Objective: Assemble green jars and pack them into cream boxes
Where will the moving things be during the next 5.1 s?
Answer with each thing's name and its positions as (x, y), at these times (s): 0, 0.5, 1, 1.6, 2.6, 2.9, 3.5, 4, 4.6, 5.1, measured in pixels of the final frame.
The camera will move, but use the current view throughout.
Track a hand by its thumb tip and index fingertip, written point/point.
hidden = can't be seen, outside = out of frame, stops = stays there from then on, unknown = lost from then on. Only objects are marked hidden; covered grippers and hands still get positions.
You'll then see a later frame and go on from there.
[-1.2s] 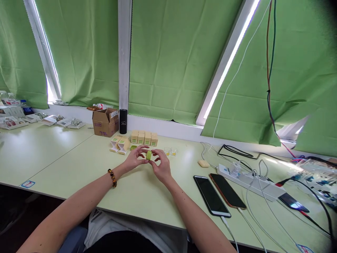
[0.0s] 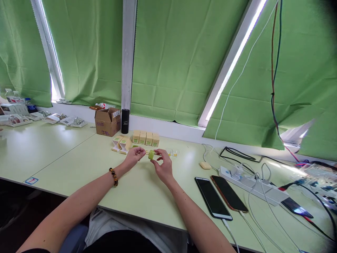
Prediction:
green square lid: (151, 155) (154, 154) (152, 155) (150, 155) (151, 154) (151, 155) (150, 155) (151, 155) (148, 151) (146, 149)
left hand: (147, 152)/(145, 155) (143, 150)/(142, 148) (149, 159)/(152, 149) (149, 159)/(152, 150) (148, 158)/(152, 149) (149, 158)/(152, 149) (146, 152)/(146, 162) (146, 151)/(146, 156) (149, 155)/(149, 147) (146, 154)/(147, 145)
right hand: (153, 160)/(154, 152) (156, 159)/(157, 150) (154, 160)/(152, 153) (154, 160)/(149, 155) (154, 160)/(148, 156) (155, 160)/(151, 153) (153, 160)/(152, 150) (151, 159)/(154, 152) (154, 159)/(157, 149) (163, 154)/(162, 150)

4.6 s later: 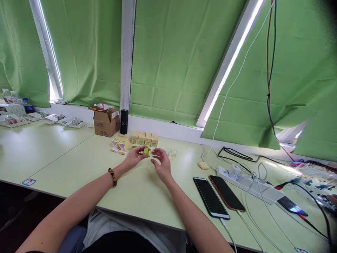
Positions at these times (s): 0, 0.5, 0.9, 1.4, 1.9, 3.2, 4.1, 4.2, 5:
white inner cap: hidden hidden hidden (155, 154) (153, 156) (152, 156) (149, 158) (149, 158) hidden
left hand: (147, 155)/(148, 148) (145, 155)/(146, 146) (145, 155)/(145, 145) (148, 158)/(149, 148) (149, 160)/(150, 150) (152, 161)/(151, 150) (150, 157)/(153, 153) stops
right hand: (153, 159)/(156, 150) (162, 154)/(160, 151) (162, 153)/(160, 150) (155, 153)/(155, 152) (153, 155)/(152, 154) (152, 155)/(150, 156) (151, 160)/(148, 154) stops

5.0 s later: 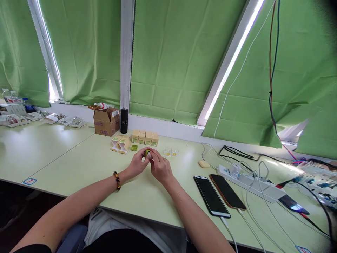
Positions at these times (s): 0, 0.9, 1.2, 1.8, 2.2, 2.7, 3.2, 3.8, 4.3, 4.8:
green square lid: (147, 153) (147, 154) (147, 153) (152, 155) (149, 155) (150, 155) (151, 155) (144, 147) (142, 145) (140, 144)
white inner cap: hidden (149, 156) (149, 156) (149, 154) hidden hidden hidden hidden (145, 147) (144, 145)
clear jar with yellow label: (167, 152) (167, 152) (167, 152) (167, 152) (167, 152) (167, 152) (167, 152) (166, 151) (161, 148) (158, 150)
left hand: (151, 156)/(152, 150) (153, 156)/(154, 153) (153, 156)/(154, 154) (148, 151)/(153, 157) (144, 149)/(152, 162) (150, 158)/(151, 154) (151, 160)/(152, 152) (145, 150)/(144, 145) (143, 148)/(142, 143) (141, 146)/(139, 142)
right hand: (152, 158)/(147, 151) (152, 160)/(149, 151) (152, 160)/(149, 150) (151, 160)/(154, 150) (151, 159)/(151, 153) (148, 160)/(151, 153) (148, 161)/(152, 152) (164, 159)/(162, 156) (160, 156)/(156, 151) (163, 153)/(163, 155)

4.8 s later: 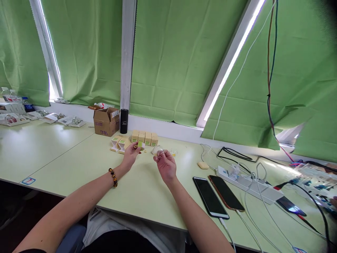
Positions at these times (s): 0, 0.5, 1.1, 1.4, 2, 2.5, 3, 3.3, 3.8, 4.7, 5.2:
green square lid: (140, 145) (140, 145) (141, 146) (144, 148) (147, 152) (148, 154) (149, 154) (151, 153) stops
white inner cap: (143, 145) (143, 145) (145, 147) (147, 149) (149, 154) hidden hidden hidden hidden hidden hidden
clear jar with yellow label: (157, 151) (157, 152) (157, 153) (156, 154) (153, 156) (153, 157) (152, 157) (153, 156) (149, 154) stops
left hand: (140, 147)/(139, 142) (140, 147)/(139, 142) (142, 148)/(141, 143) (144, 150)/(144, 144) (147, 156)/(149, 148) (148, 157)/(150, 149) (149, 158)/(150, 149) (150, 159)/(148, 148) (147, 153)/(144, 148) stops
right hand: (162, 154)/(162, 155) (162, 153)/(162, 153) (153, 155)/(160, 147) (152, 158)/(156, 149) (149, 160)/(154, 152) (148, 160)/(153, 153) (147, 159)/(153, 153) (149, 159)/(156, 152) (150, 158)/(154, 148) (150, 159)/(153, 150) (146, 160)/(153, 148)

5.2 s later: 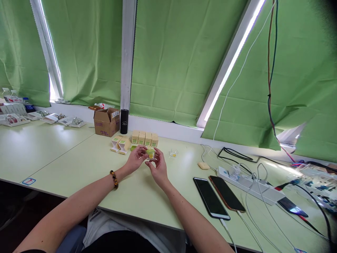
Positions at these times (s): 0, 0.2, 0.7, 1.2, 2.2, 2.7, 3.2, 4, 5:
green square lid: (151, 151) (152, 152) (157, 150) (160, 150) (149, 159) (148, 161) stops
clear jar with yellow label: (151, 155) (152, 156) (153, 151) (155, 152) (149, 164) (148, 166) stops
cream carton with open flaps: (123, 146) (123, 146) (123, 146) (123, 146) (123, 146) (125, 142) (125, 140) (162, 144) (150, 158)
left hand: (148, 155)/(146, 150) (148, 154)/(147, 151) (150, 149)/(150, 148) (151, 154)/(154, 148) (129, 140)/(128, 134) (128, 147)/(122, 144) (125, 144)/(123, 142) (152, 160)/(154, 150) (143, 156)/(144, 156)
right hand: (147, 161)/(154, 149) (148, 160)/(155, 151) (159, 154)/(160, 149) (162, 154)/(157, 152) (146, 166)/(150, 157) (144, 168)/(151, 161) (144, 164)/(152, 153) (158, 152)/(161, 147) (155, 163)/(157, 158)

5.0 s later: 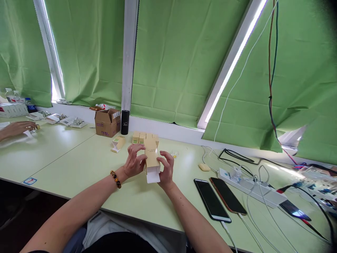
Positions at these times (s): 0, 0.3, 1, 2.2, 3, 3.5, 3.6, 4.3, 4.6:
cream carton with open flaps: (152, 159) (151, 160) (154, 148) (153, 151) (153, 151) (152, 148) stops
left hand: (144, 157)/(145, 157) (145, 158)/(144, 159) (152, 159)/(146, 146) (149, 154)/(150, 147) (153, 165)/(153, 146) (149, 155)/(148, 146) stops
right hand: (155, 164)/(157, 159) (154, 165)/(157, 161) (156, 158)/(163, 148) (157, 156)/(156, 148) (158, 154)/(158, 148) (155, 158)/(155, 149) stops

